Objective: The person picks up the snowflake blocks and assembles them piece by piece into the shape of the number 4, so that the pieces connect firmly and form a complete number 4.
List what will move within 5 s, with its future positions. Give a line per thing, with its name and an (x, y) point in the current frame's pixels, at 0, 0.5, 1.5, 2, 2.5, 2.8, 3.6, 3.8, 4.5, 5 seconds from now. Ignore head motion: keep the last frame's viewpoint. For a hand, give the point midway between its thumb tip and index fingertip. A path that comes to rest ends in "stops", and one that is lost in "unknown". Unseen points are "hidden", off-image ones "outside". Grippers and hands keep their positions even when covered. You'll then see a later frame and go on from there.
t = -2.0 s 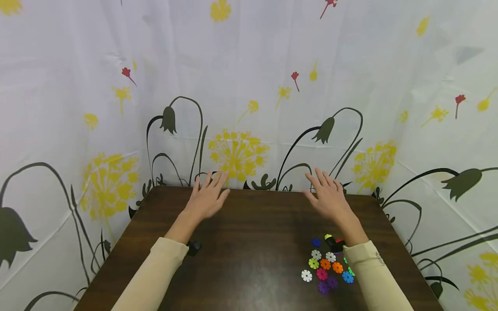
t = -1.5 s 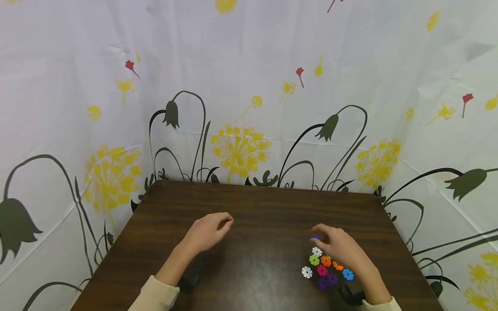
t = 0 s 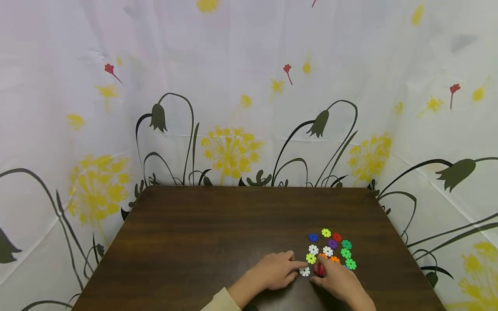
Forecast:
white snowflake block: (304, 271) (294, 270) (285, 272) (274, 250) (269, 236) (270, 237) (271, 235) (270, 233) (257, 217) (256, 223)
pink snowflake block: (319, 270) (318, 267) (319, 267) (308, 247) (283, 231) (279, 233) (277, 233) (276, 232) (263, 216) (262, 222)
left hand: (292, 268) (285, 268) (277, 270) (266, 249) (259, 235) (259, 236) (261, 237) (261, 234) (249, 218) (248, 224)
right hand: (302, 274) (306, 269) (307, 265) (300, 246) (278, 233) (273, 234) (270, 236) (269, 234) (304, 245) (300, 248)

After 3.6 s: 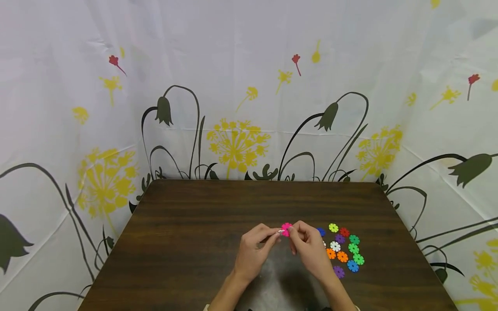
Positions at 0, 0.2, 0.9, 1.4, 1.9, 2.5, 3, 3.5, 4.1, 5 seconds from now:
white snowflake block: (280, 231) (279, 229) (266, 213) (264, 219) (262, 217) (264, 222) (268, 223) (262, 216) (256, 209) hidden
pink snowflake block: (286, 229) (285, 228) (273, 212) (272, 218) (269, 217) (273, 222) (275, 223) (270, 216) (263, 208) (266, 208)
white snowflake block: (324, 244) (324, 244) (324, 244) (317, 244) (306, 226) (285, 219) (285, 220) (280, 214) (270, 203) (275, 206)
yellow snowflake block: (318, 254) (318, 254) (318, 254) (318, 254) (318, 254) hidden hidden hidden (316, 255) (300, 220)
left hand: (270, 232) (270, 230) (257, 214) (256, 219) (253, 218) (256, 221) (260, 221) (256, 216) (248, 211) (254, 208)
right hand: (278, 232) (278, 230) (311, 241) (307, 243) (298, 226) (278, 219) (276, 220) (276, 228) (305, 255) (293, 223)

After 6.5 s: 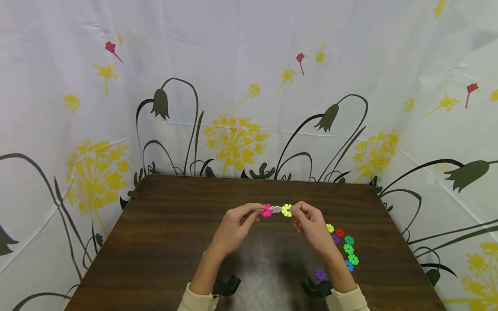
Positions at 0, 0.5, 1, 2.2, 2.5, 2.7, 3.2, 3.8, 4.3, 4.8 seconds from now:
pink snowflake block: (266, 211) (267, 213) (265, 217) (254, 212) (247, 210) (250, 211) (249, 212) (251, 217) (254, 214) (257, 215)
white snowflake block: (276, 209) (276, 212) (274, 214) (262, 212) (256, 210) (259, 212) (258, 213) (261, 216) (263, 213) (267, 214)
yellow snowflake block: (286, 210) (285, 212) (282, 215) (272, 212) (267, 209) (269, 211) (270, 213) (272, 217) (274, 216) (277, 215)
orange snowflake block: (325, 253) (325, 253) (325, 253) (325, 253) (325, 253) (325, 253) (326, 250) (312, 226) (295, 215) (289, 214)
right hand: (281, 212) (279, 213) (276, 215) (277, 215) (303, 221) (310, 237) (315, 250) (302, 224) (286, 213) (280, 213)

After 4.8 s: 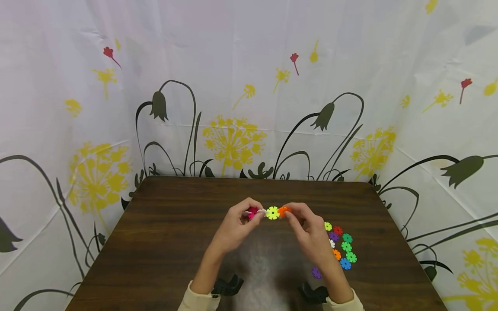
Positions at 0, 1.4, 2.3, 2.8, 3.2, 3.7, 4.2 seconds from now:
yellow snowflake block: (272, 213) (265, 202) (270, 208) (271, 211) (268, 210) (269, 211) (267, 206)
orange snowflake block: (282, 211) (274, 198) (280, 206) (281, 209) (277, 208) (277, 209) (275, 204)
purple snowflake block: (317, 272) (317, 272) (312, 263) (298, 212) (288, 207) (286, 208) (285, 203)
right hand: (275, 211) (296, 253) (303, 259) (291, 213) (281, 208) (279, 209) (287, 205)

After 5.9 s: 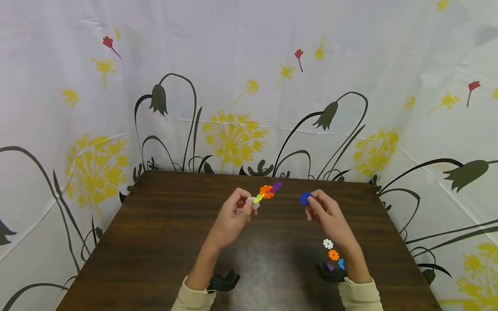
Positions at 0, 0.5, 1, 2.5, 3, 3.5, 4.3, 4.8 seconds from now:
white snowflake block: (241, 211) (245, 215) (246, 219) (247, 209) (251, 216) (260, 210) (260, 201) (258, 201)
pink snowflake block: hidden hidden hidden (243, 202) (248, 207) (254, 204) (256, 198) (256, 200)
white snowflake block: (253, 203) (260, 208) (263, 215) (240, 193) (248, 197) (251, 195) stops
yellow snowflake block: (259, 198) (267, 204) (270, 211) (237, 184) (246, 186) (247, 187) (250, 184) (253, 188)
orange snowflake block: (267, 192) (275, 199) (279, 206) (234, 174) (245, 175) (244, 177) (247, 177) (251, 180)
purple snowflake block: (276, 187) (286, 196) (289, 202) (230, 164) (244, 165) (240, 169) (244, 172) (249, 175)
dark blue snowflake block: (306, 199) (299, 192) (299, 198) (225, 154) (241, 155) (235, 159) (240, 164) (245, 168)
yellow snowflake block: hidden hidden hidden (326, 225) (324, 226) (317, 222) (276, 199) (266, 198)
left hand: (244, 202) (252, 208) (254, 214) (240, 197) (248, 205) (255, 207) stops
right hand: (297, 202) (291, 196) (289, 202) (315, 224) (315, 226) (309, 224) (271, 200) (260, 200)

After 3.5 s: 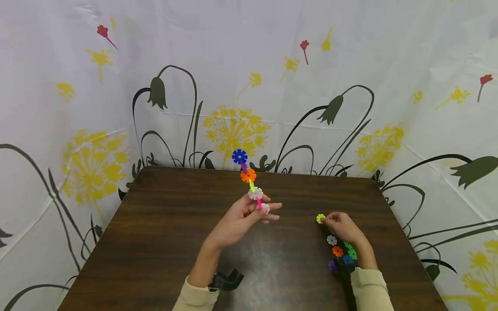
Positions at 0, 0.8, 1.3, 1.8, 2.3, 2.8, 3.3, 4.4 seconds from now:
white snowflake block: (265, 209) (265, 200) (263, 200) (261, 200) (259, 201) (257, 197) (265, 202) (271, 211)
pink snowflake block: (259, 202) (260, 196) (260, 198) (258, 202) (256, 197) (250, 193) (257, 197) (271, 202)
white snowflake block: (255, 194) (257, 188) (259, 192) (255, 197) (254, 190) (244, 184) (252, 187) (271, 192)
yellow snowflake block: (251, 185) (254, 182) (257, 186) (254, 185) (252, 184) (238, 178) (247, 179) (271, 182)
orange snowflake block: (248, 175) (251, 174) (255, 178) (252, 188) (249, 178) (232, 170) (242, 170) (271, 172)
purple snowflake block: (244, 167) (248, 169) (253, 172) (250, 183) (247, 173) (226, 165) (236, 162) (270, 162)
dark blue snowflake block: (240, 156) (244, 161) (250, 165) (250, 184) (242, 166) (217, 157) (229, 152) (269, 151)
yellow snowflake block: (321, 219) (281, 197) (271, 196) (262, 196) (264, 194) (258, 190) (267, 194) (278, 203)
red snowflake block: hidden (338, 228) (338, 228) (338, 228) (338, 228) (338, 228) hidden (304, 204)
left hand: (259, 205) (258, 203) (257, 205) (252, 204) (253, 204) (252, 201) (259, 207) (262, 216)
right hand: (312, 221) (277, 199) (265, 198) (257, 198) (269, 199) (324, 217) (330, 225) (295, 205)

